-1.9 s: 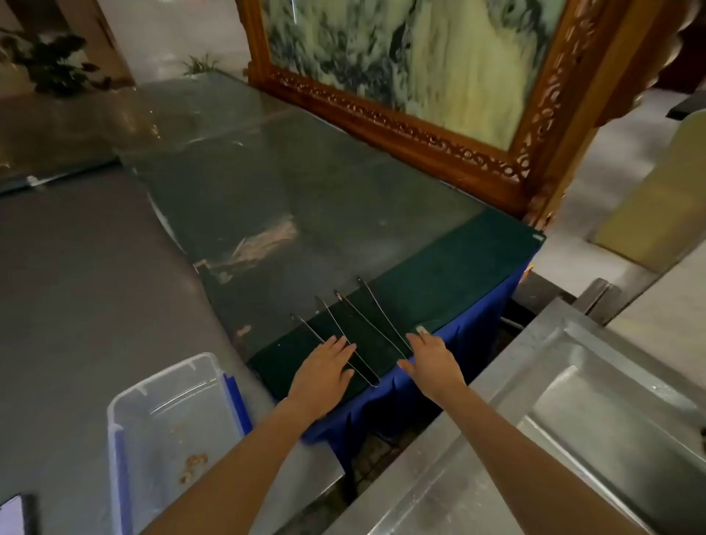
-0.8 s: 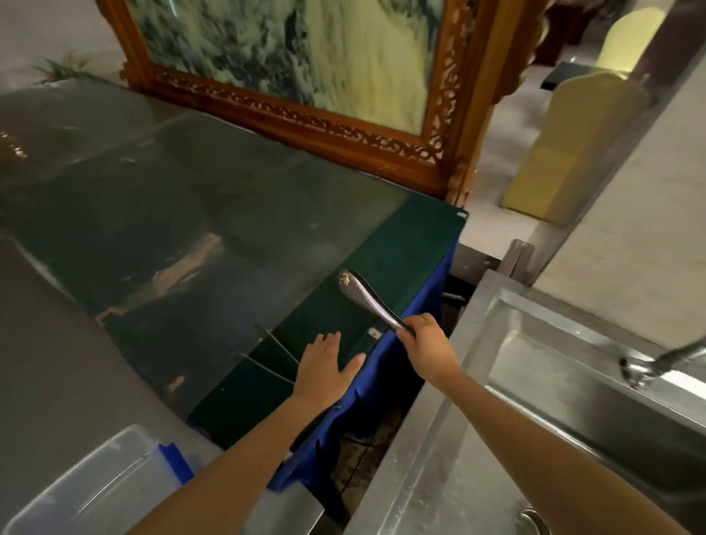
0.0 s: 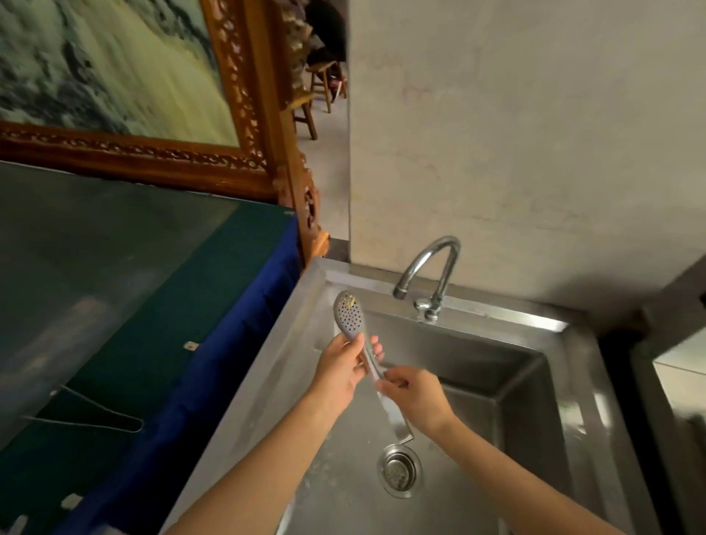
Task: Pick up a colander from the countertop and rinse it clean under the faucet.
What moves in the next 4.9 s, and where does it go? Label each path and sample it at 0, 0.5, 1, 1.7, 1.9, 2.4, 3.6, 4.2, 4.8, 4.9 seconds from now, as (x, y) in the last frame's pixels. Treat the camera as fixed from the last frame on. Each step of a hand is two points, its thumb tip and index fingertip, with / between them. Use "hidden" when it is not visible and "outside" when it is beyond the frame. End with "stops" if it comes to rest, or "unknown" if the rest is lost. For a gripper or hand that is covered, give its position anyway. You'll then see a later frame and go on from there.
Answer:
perforated steel tongs: (372, 364) (382, 375) (380, 381) (380, 378) (379, 379) (379, 383) (364, 387) (365, 378) (378, 377) (379, 376)
left hand: (362, 336)/(367, 331) (380, 342)/(387, 346) (382, 354)/(388, 358) (384, 353)/(390, 356) (383, 355)/(389, 358) (384, 359)/(390, 362) (373, 361)/(380, 366) (377, 362)/(377, 362) (379, 358)/(389, 359) (379, 363)/(390, 361)
right hand: (377, 382)/(376, 390) (432, 338)/(438, 347) (431, 326)/(423, 295) (418, 313)/(420, 296) (418, 311)/(420, 303) (417, 312)/(419, 303) (384, 333)/(383, 342) (372, 340)/(384, 330) (412, 318)/(403, 328) (420, 319)/(412, 316)

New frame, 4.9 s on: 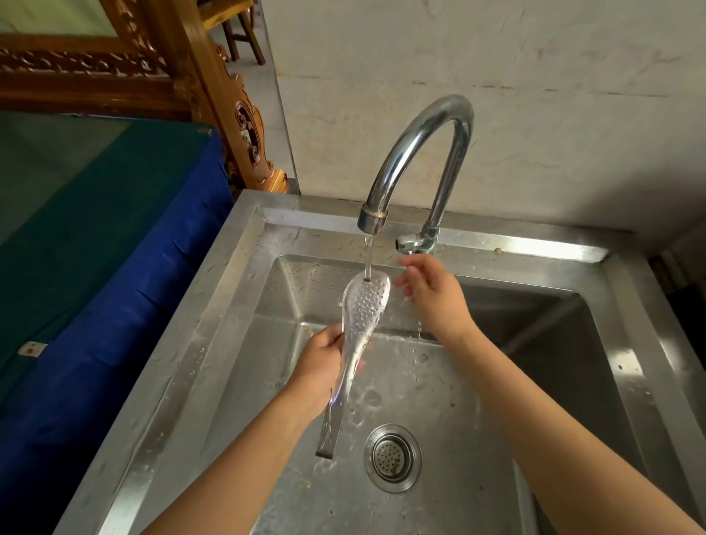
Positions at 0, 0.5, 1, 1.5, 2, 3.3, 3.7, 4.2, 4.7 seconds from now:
perforated steel tongs: (350, 362) (351, 352) (330, 365) (328, 368) (339, 358) (368, 243) (361, 280) (379, 318) (379, 328)
left hand: (351, 337)/(366, 334) (330, 306)/(378, 320) (331, 334)/(355, 366) (329, 335)/(357, 368) (349, 328)/(361, 341) (394, 217)/(381, 231) (372, 225)/(385, 224) (380, 230)/(392, 240) (380, 233)/(398, 267)
right hand: (407, 265)/(395, 262) (365, 281)/(365, 284) (341, 298)/(343, 286) (352, 284)/(350, 295) (373, 252)/(377, 291) (362, 278)/(363, 302) (371, 292)/(346, 335) (376, 341)/(373, 383) (370, 343)/(378, 391)

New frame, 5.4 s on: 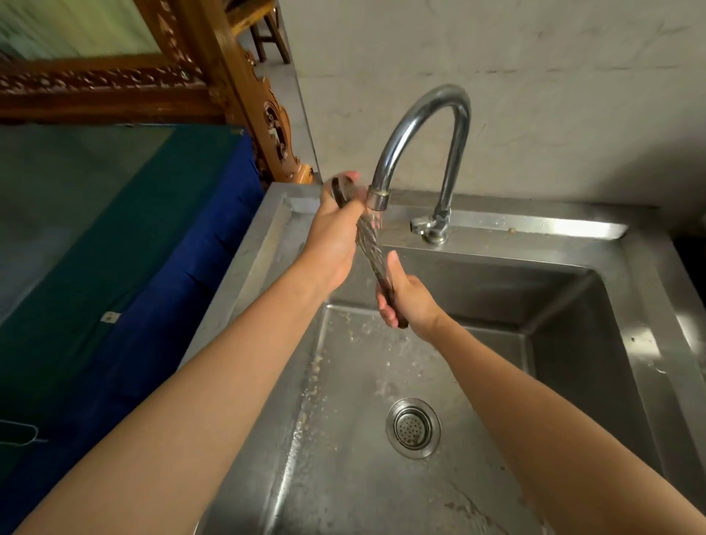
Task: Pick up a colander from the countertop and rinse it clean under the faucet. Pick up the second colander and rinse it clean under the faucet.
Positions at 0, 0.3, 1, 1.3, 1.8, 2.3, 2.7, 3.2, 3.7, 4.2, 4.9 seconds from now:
perforated steel tongs: (372, 252) (344, 242) (345, 345) (384, 433) (396, 476) stops
perforated steel tongs: (17, 432) (17, 432) (17, 432) (17, 432) (17, 432) (17, 432) (17, 432) (18, 404) (112, 333) (357, 303) (387, 331)
left hand: (369, 195)/(364, 177) (313, 181)/(296, 161) (297, 318)/(285, 300) (212, 361)/(223, 335) (208, 411)/(208, 377) (177, 409)/(192, 385) outside outside outside (316, 258)/(333, 258) (378, 289)/(387, 291)
right hand: (386, 250)/(382, 306) (364, 247)/(353, 275) (367, 379)/(376, 373) (406, 461)/(410, 442) (423, 502)/(414, 480) (380, 463)/(389, 436) (174, 357)/(180, 351) outside/(26, 404) (99, 363)/(115, 362) (363, 356)/(361, 374) (430, 313)/(418, 322)

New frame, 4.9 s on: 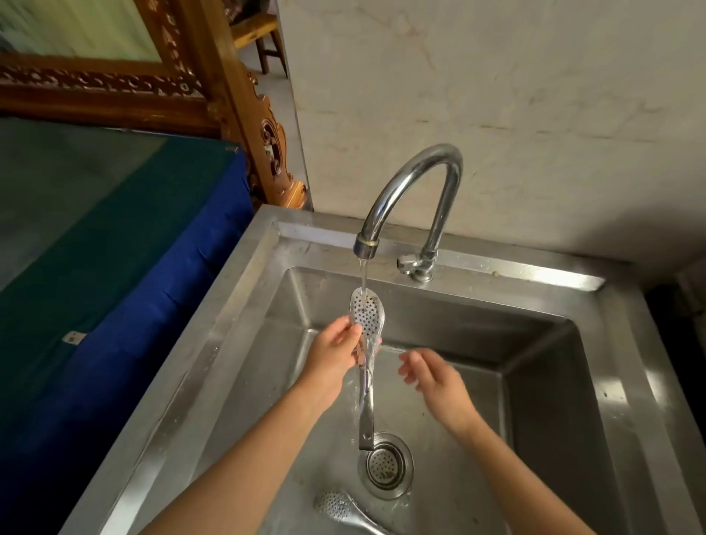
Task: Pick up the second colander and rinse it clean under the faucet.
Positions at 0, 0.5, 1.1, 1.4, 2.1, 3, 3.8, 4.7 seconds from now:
perforated steel tongs: (366, 366) (359, 368) (339, 359) (346, 346) (338, 340) (331, 337) (356, 344) (373, 330)
left hand: (360, 327)/(369, 329) (355, 334)/(366, 336) (344, 326)/(359, 340) (338, 323)/(352, 348) (351, 338)/(338, 335) (328, 326)/(325, 335) (362, 301)/(383, 306) (390, 275)/(385, 250)
right hand: (411, 355)/(398, 363) (351, 306)/(362, 314) (363, 282)/(364, 301) (352, 284)/(363, 297) (368, 269)/(347, 293) (360, 279)/(359, 302) (388, 343)/(376, 349) (386, 335)/(367, 373)

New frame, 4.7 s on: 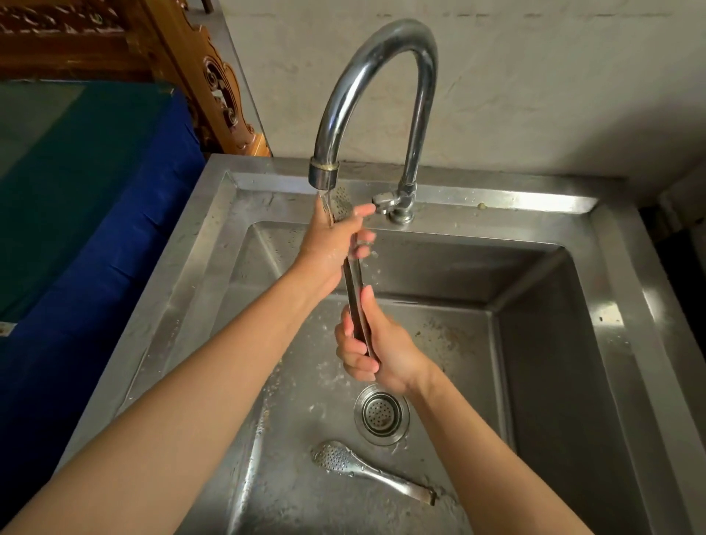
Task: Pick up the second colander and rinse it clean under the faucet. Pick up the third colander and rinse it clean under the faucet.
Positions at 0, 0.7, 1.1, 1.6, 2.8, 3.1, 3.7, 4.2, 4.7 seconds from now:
perforated steel tongs: (372, 472) (372, 472) (372, 472) (372, 472) (372, 472) (372, 472) (366, 469) (394, 405) (344, 263)
perforated steel tongs: (352, 281) (321, 240) (294, 240) (322, 272) (346, 279) (343, 290) (339, 307) (303, 305) (307, 307)
left hand: (362, 216)/(353, 185) (319, 161)/(323, 134) (253, 155)/(273, 153) (307, 201)/(312, 198) (360, 220)/(360, 193) (337, 196)/(370, 225) (354, 241)/(363, 249) (304, 232)/(317, 235) (269, 227)/(300, 236)
right hand: (364, 284)/(346, 327) (336, 264)/(321, 293) (339, 271)/(327, 283) (355, 280)/(342, 313) (355, 289)/(343, 348) (371, 337)/(358, 356) (378, 470)/(380, 444) (387, 413)/(394, 400) (337, 289)/(355, 245)

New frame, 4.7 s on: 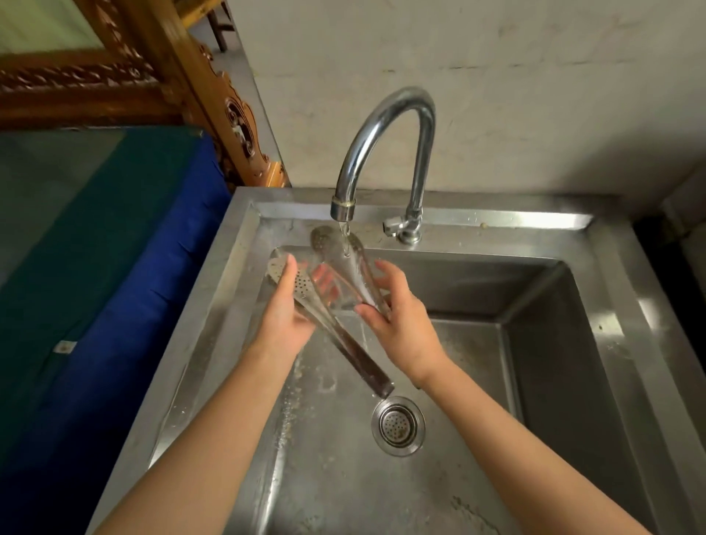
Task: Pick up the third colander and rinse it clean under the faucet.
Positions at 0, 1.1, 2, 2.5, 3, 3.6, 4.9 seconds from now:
perforated steel tongs: (362, 282) (362, 266) (367, 292) (371, 282) (371, 283) (360, 264) (357, 298)
perforated steel tongs: (329, 322) (351, 273) (358, 296) (357, 285) (360, 289) (352, 276) (352, 302)
left hand: (295, 253)/(320, 259) (342, 211)/(367, 207) (341, 221)/(364, 226) (349, 216)/(364, 210) (348, 221)/(364, 217) (352, 232)/(343, 229) (354, 231)/(363, 223)
right hand: (356, 305)/(370, 266) (347, 273)/(361, 290) (364, 333)/(354, 314) (363, 294)/(364, 316) (361, 295)/(365, 319) (369, 310)/(381, 304) (357, 323)/(345, 354)

